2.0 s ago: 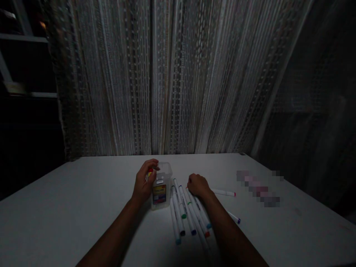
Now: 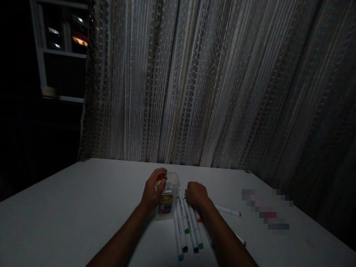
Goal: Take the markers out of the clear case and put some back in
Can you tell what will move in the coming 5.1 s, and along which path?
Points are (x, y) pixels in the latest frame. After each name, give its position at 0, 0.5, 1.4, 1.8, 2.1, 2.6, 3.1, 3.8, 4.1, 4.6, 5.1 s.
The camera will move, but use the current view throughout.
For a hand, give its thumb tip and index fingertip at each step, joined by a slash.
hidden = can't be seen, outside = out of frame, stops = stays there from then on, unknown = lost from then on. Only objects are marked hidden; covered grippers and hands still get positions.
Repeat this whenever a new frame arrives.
right hand: (188, 191)/(188, 189) (190, 192)/(189, 190) (192, 186)/(189, 187) (192, 189)/(190, 190) (191, 188)/(189, 189) (191, 187)/(188, 186) (191, 187)/(188, 187) (191, 188)/(188, 189) (191, 188)/(188, 189) (191, 188)/(189, 190) (193, 181)/(189, 180)

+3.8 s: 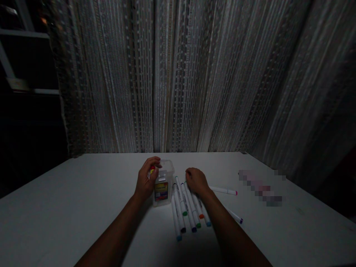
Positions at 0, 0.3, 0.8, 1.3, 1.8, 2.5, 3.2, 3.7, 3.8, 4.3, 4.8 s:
right hand: (188, 173)/(185, 174) (187, 173)/(185, 174) (188, 173)/(186, 175) (188, 167)/(184, 165) (189, 169)/(185, 167) (188, 175)/(184, 173) stops

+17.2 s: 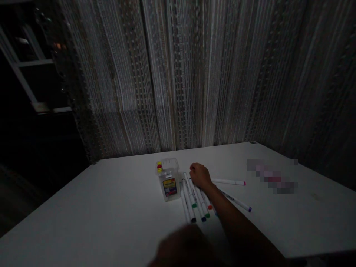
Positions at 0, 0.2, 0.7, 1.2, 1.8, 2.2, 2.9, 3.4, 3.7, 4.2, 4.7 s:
white marker with dark green caps: (189, 191) (189, 191) (191, 191) (192, 166) (193, 162) (181, 150) (166, 171) (166, 172) (169, 178) stops
right hand: (193, 170)/(190, 170) (188, 176)/(188, 173) (186, 179)/(187, 174) (194, 155)/(196, 154) (198, 153)/(200, 156) (188, 138)/(193, 130) (166, 164)/(161, 163) (168, 160)/(161, 161) (189, 155)/(183, 155) (199, 167)/(194, 167) (194, 180)/(194, 177)

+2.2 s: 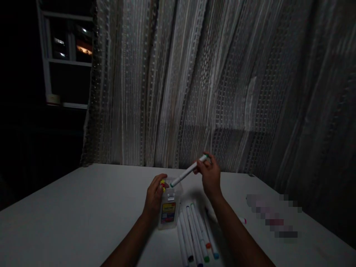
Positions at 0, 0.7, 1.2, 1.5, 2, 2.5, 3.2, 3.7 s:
white marker with dark green caps: (188, 171) (166, 192) (167, 192) (170, 200) (170, 200) (170, 200) hidden hidden
left hand: (162, 184)/(167, 177) (162, 182)/(167, 173) (164, 183)/(167, 177) (164, 183)/(167, 178) (163, 183)/(167, 180) (163, 184)/(167, 181) (177, 200)/(176, 197) (178, 197)/(181, 199)
right hand: (198, 161)/(202, 154) (169, 184)/(163, 181) (172, 179)/(165, 179) (194, 178)/(187, 177) (199, 193)/(194, 191) (191, 207)/(191, 203) (191, 205)/(191, 201) (171, 222)/(173, 187)

